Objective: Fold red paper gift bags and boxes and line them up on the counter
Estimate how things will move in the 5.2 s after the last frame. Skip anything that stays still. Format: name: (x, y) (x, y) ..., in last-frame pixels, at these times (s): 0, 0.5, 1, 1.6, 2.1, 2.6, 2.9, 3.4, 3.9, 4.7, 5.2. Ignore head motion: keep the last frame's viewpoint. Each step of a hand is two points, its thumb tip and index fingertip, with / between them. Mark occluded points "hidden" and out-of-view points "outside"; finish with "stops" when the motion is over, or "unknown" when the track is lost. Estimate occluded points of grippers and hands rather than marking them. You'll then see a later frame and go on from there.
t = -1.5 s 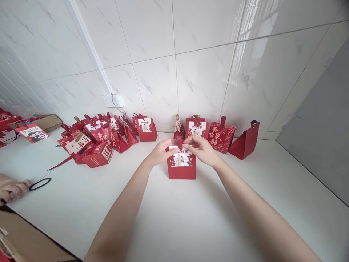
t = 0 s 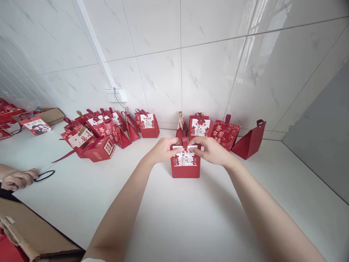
red gift bag with white cartoon card: (185, 161) (185, 162) (187, 162) (193, 150) (192, 161) (192, 157) (192, 158) (194, 155) (194, 157) (194, 157) (192, 154)
left hand: (185, 149)/(184, 149) (179, 147)/(182, 139) (193, 151)/(187, 143) (181, 137)/(178, 126) (189, 148)/(188, 147) (181, 141)/(181, 140) (181, 149)/(182, 145) (184, 165)/(181, 159) (183, 160)/(188, 160) (180, 173)/(180, 172) (193, 173)/(187, 178)
right hand: (192, 149)/(190, 149) (215, 156)/(211, 158) (200, 147)/(193, 146) (201, 142)/(194, 122) (203, 136)/(201, 145) (198, 151)/(193, 146) (197, 161)/(192, 151) (206, 164)/(201, 154) (208, 162)/(198, 161) (207, 160)/(206, 157) (202, 168)/(204, 170)

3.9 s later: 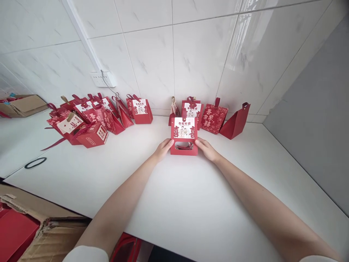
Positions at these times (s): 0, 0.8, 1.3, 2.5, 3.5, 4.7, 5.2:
red gift bag with white cartoon card: (184, 137) (184, 138) (182, 136) (176, 138) (181, 138) (197, 160) (198, 158)
small red box with bow and cord loop: hidden hidden hidden hidden (94, 169) (94, 169) (106, 170)
small red box with round gold emblem: hidden hidden hidden hidden hidden (49, 181) (64, 175)
left hand: (174, 140)/(178, 141) (171, 151)/(171, 152) (183, 152)/(178, 157) (179, 154)/(168, 159) (172, 140)/(174, 138) (181, 169)/(180, 170) (84, 158)/(61, 156)
right hand: (195, 140)/(188, 141) (195, 139)/(195, 138) (191, 147)/(193, 149) (191, 148)/(194, 151) (194, 139)/(190, 137) unknown

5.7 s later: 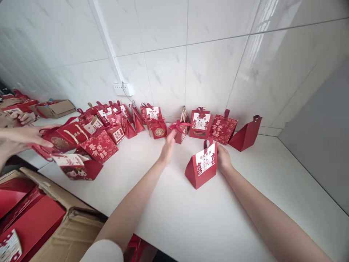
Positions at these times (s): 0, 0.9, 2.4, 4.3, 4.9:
red gift bag with white cartoon card: (202, 165) (192, 154) (185, 138) hidden hidden
right hand: (217, 143)/(212, 148) (199, 152)/(195, 148) (203, 148)/(200, 147) (192, 176)/(188, 167) (191, 175)/(188, 170)

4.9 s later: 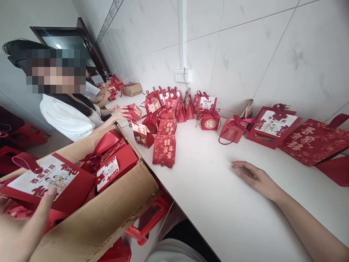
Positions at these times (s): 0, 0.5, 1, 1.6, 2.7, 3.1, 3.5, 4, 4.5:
red floral gift bag with gold characters: (164, 150) (168, 146) (198, 151) (232, 146) (234, 154) (245, 161) (242, 162) (243, 161) (239, 160)
small red box with bow and cream label: hidden (145, 91) (145, 91) (209, 129) (222, 126) stops
right hand: (238, 172)/(234, 167) (237, 169)/(234, 165) (244, 165)/(241, 150) (250, 155)/(243, 156) (264, 153)/(258, 147) (270, 148)/(266, 147) (259, 152)/(258, 148) (255, 154)/(259, 150) (254, 158)/(252, 153)

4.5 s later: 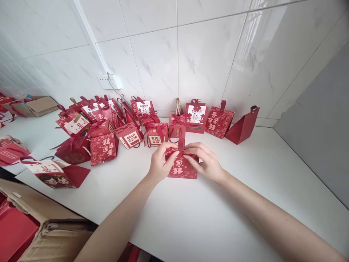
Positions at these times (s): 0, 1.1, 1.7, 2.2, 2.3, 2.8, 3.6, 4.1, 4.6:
red floral gift bag with gold characters: (182, 163) (179, 168) (179, 170) (179, 171) (180, 171) (181, 169) stops
left hand: (177, 153)/(177, 148) (177, 152)/(178, 154) (179, 154)/(178, 159) (178, 153)/(178, 157) (178, 153)/(178, 157) (179, 155)/(178, 152) (178, 154)/(178, 153) stops
right hand: (189, 158)/(185, 155) (186, 162)/(178, 159) (186, 165)/(179, 162) (185, 160)/(179, 161) (184, 160)/(180, 162) (190, 155)/(187, 156) (188, 158)/(186, 156) (189, 162)/(185, 157) (187, 155)/(187, 154)

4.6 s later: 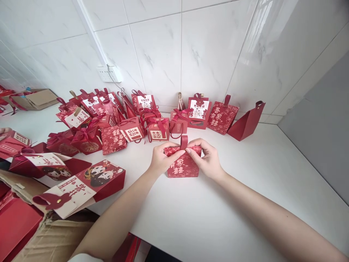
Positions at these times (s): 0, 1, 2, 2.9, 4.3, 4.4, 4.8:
red floral gift bag with gold characters: (183, 162) (182, 159) (182, 155) stops
left hand: (184, 152)/(181, 150) (183, 148)/(179, 147) (182, 146)/(179, 143) (183, 148)/(179, 143) stops
right hand: (189, 150)/(189, 149) (211, 141)/(209, 141) (256, 207)/(266, 185) (286, 192)/(274, 189) (252, 182)/(261, 151) (251, 182)/(261, 151) (218, 150)/(229, 142)

